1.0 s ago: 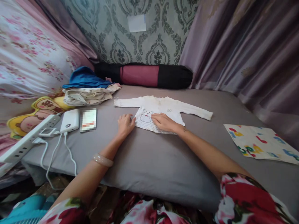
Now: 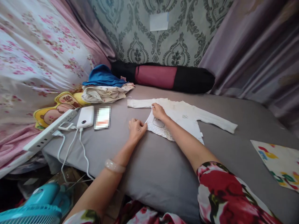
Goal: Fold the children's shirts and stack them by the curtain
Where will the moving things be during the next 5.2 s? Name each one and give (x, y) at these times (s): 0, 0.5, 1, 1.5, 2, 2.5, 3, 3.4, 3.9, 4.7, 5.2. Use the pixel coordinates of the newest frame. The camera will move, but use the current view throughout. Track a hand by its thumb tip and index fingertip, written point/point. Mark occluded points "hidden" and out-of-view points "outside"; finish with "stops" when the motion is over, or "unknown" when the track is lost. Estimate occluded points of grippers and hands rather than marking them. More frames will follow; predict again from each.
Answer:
left hand: (145, 124)/(144, 127) (145, 123)/(144, 126) (142, 120)/(141, 123) (146, 121)/(143, 118) (180, 123)/(184, 119) (189, 115)/(192, 111) (194, 115)/(195, 109) (196, 117)/(195, 110) (198, 119)/(195, 109) (198, 120)/(195, 107) (179, 107)/(180, 101)
right hand: (154, 107)/(152, 106) (152, 116)/(156, 110) (143, 130)/(147, 120) (167, 132)/(164, 123) (184, 127)/(185, 120) (183, 127)/(185, 120) (206, 121)/(199, 117) (229, 124)/(227, 121) (226, 119)/(225, 120) (212, 95)/(206, 94) (202, 95)/(201, 95)

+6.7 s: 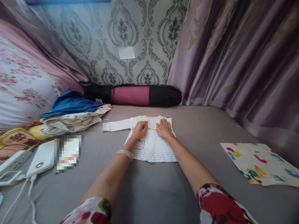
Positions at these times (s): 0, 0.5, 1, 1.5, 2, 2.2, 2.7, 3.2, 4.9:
left hand: (147, 125)/(149, 123) (145, 126)/(148, 123) (146, 126)/(148, 123) (144, 126)/(147, 124) (146, 124)/(147, 124) (145, 125)/(147, 126) (145, 126)/(146, 122) (146, 126)/(145, 121) (109, 116)/(107, 116)
right hand: (157, 124)/(161, 120) (164, 123)/(168, 119) (157, 122)/(157, 117) (156, 123)/(157, 118) (153, 122)/(153, 117) (147, 124)/(146, 119) (147, 122)/(146, 120) (142, 115)/(142, 116) (131, 126)/(135, 120)

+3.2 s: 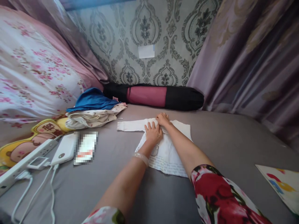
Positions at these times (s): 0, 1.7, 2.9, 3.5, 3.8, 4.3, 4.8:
left hand: (160, 130)/(159, 125) (124, 116)/(122, 115) (165, 121)/(166, 121) (155, 125)/(155, 121) (158, 126)/(156, 122) (161, 126)/(158, 121) (162, 129)/(163, 123)
right hand: (157, 118)/(156, 119) (145, 128)/(149, 122) (176, 124)/(169, 123) (179, 121)/(171, 121) (180, 121)/(171, 121) unknown

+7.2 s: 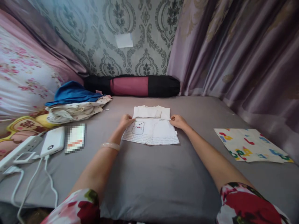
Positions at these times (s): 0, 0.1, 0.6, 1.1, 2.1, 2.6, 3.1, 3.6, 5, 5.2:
white long-sleeved children's shirt: (151, 124) (151, 124) (151, 124) (151, 125) (151, 120) (152, 115) stops
left hand: (134, 119)/(132, 120) (133, 119)/(132, 120) (132, 120)/(130, 119) (131, 131)/(128, 122) (131, 123)/(133, 122) (133, 114)/(136, 110) (134, 109)/(136, 109) (132, 107)/(131, 114) (129, 116)/(131, 117) (129, 117)/(130, 119)
right hand: (170, 122)/(170, 120) (170, 121)/(170, 120) (171, 122)/(171, 120) (172, 131)/(170, 126) (171, 124)/(166, 121) (171, 112)/(168, 109) (169, 108)/(168, 106) (173, 108)/(172, 111) (173, 121)/(174, 123) (172, 120)/(174, 123)

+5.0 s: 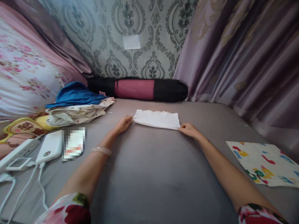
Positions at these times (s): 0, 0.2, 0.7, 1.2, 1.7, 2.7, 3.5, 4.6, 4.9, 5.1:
left hand: (133, 121)/(134, 122) (133, 123)/(134, 124) (149, 117)/(150, 115) (154, 118)/(152, 113) (153, 117)/(151, 113) (147, 117)/(145, 113) (145, 118)/(143, 114) (148, 121)/(147, 115) stops
right hand: (179, 129)/(181, 131) (178, 129)/(180, 131) (163, 118)/(161, 116) (155, 119)/(156, 114) (158, 118)/(158, 113) (162, 119)/(164, 112) (165, 119)/(165, 115) (164, 118)/(168, 113) (164, 118)/(167, 114) (160, 117)/(162, 113)

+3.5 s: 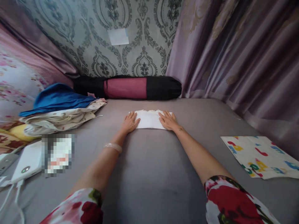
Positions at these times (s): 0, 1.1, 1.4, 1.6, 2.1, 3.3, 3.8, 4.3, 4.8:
left hand: (139, 119)/(136, 114) (142, 122)/(141, 115) (142, 122)/(141, 116) (142, 121)/(142, 115) (142, 122)/(143, 117) (132, 115)/(132, 110) (128, 114)/(128, 109) (121, 112)/(122, 108) (122, 111)/(123, 108)
right hand: (160, 119)/(159, 114) (158, 117)/(162, 112) (158, 118)/(161, 113) (155, 117)/(156, 112) (152, 119)/(153, 114) (139, 118)/(142, 112) (137, 117)/(140, 112) (133, 118)/(137, 113) (127, 118)/(129, 113)

